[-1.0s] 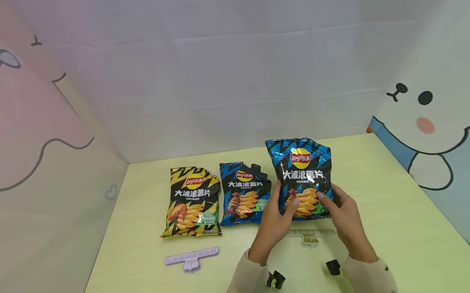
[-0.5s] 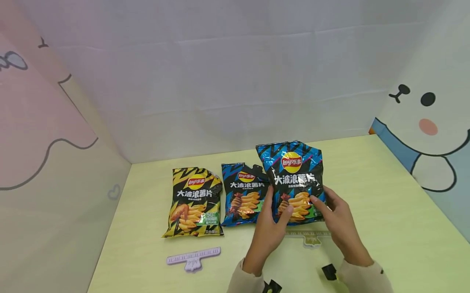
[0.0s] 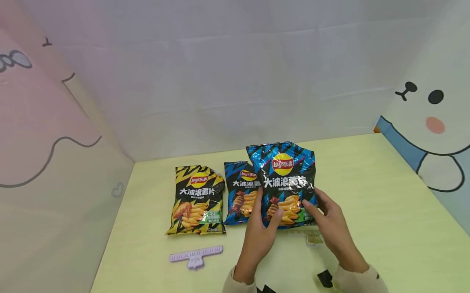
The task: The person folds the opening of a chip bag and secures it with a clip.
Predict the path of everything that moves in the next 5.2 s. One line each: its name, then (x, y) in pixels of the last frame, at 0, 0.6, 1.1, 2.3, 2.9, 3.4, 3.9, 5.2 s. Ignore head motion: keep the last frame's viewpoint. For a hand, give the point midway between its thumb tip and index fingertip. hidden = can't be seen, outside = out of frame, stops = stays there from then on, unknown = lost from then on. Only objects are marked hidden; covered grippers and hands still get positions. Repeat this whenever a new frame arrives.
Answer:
blue Lay's chip bag: (284, 186) (276, 190) (268, 195) (254, 214) (250, 225) (249, 228) (247, 230) (248, 233)
left hand: (269, 196) (260, 201) (252, 208) (238, 227) (233, 235) (222, 225) (216, 190) (242, 194)
right hand: (307, 192) (297, 197) (289, 201) (274, 217) (269, 227) stops

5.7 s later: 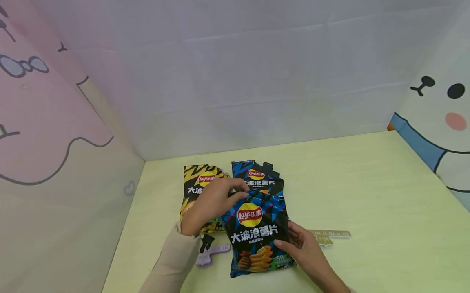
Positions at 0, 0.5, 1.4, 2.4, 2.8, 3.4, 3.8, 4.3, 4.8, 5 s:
left hand: (248, 195) (250, 196) (249, 195) (251, 200) (254, 199) stops
right hand: (273, 229) (277, 214) (285, 207) (287, 209) (284, 209) (286, 205) (286, 210) (292, 214) (311, 228) (313, 238)

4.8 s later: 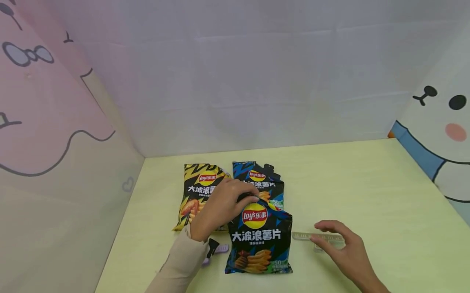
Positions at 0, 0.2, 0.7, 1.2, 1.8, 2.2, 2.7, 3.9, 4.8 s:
white bag clip: (319, 238) (319, 238) (319, 243) (316, 241) (316, 235) (314, 228) (313, 227) (311, 231) (295, 232)
right hand: (311, 231) (312, 241) (319, 248) (318, 238) (315, 238) (314, 227) (321, 225) (315, 225) (301, 216)

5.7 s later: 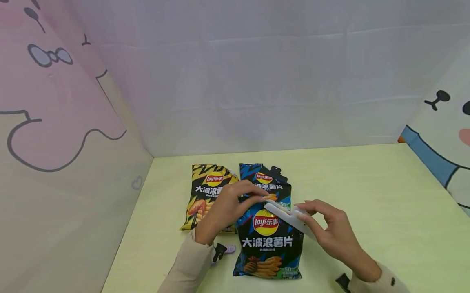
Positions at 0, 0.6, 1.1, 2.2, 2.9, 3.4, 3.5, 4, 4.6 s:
blue Lay's chip bag: (267, 240) (267, 240) (266, 240) (266, 241) (267, 244) (270, 246) (271, 245) (279, 236) (292, 224)
white bag clip: (292, 218) (289, 216) (288, 217) (281, 214) (283, 216) (285, 217) (287, 215) (297, 206) (313, 195)
left hand: (263, 198) (261, 197) (260, 197) (259, 191) (242, 212) (254, 235) (255, 234) (260, 228) (267, 222)
right hand: (296, 212) (294, 209) (294, 212) (285, 208) (286, 208) (289, 209) (290, 208) (301, 199) (317, 185)

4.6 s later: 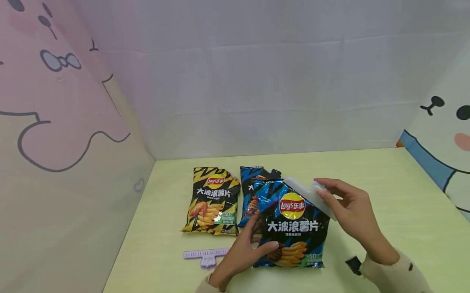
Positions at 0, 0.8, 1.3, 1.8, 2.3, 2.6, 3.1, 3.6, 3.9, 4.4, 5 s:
blue Lay's chip bag: (292, 225) (308, 213) (318, 205) (325, 198) (329, 195) stops
white bag clip: (312, 195) (327, 184) (337, 176) (343, 171) (344, 166) (341, 167) (338, 166) (340, 166) (340, 167) (337, 168) (334, 168)
left hand: (267, 223) (281, 226) (290, 226) (301, 223) (307, 219) (311, 219) (315, 222) (320, 224) (322, 227) (325, 234) (326, 233)
right hand: (316, 186) (328, 174) (340, 166) (346, 161) (346, 157) (342, 158) (337, 159) (338, 161) (338, 162) (336, 167) (334, 168)

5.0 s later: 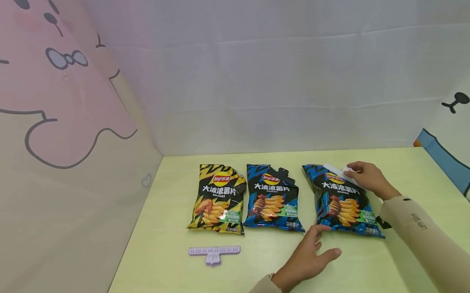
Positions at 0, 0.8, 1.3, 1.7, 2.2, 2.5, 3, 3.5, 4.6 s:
left hand: (334, 238) (323, 225) (290, 197) (259, 185) (232, 183) (220, 183) (202, 184) (198, 185) (202, 189)
right hand: (346, 169) (335, 163) (310, 165) (294, 166) (279, 168) (264, 173) (244, 185) (234, 189) (234, 188)

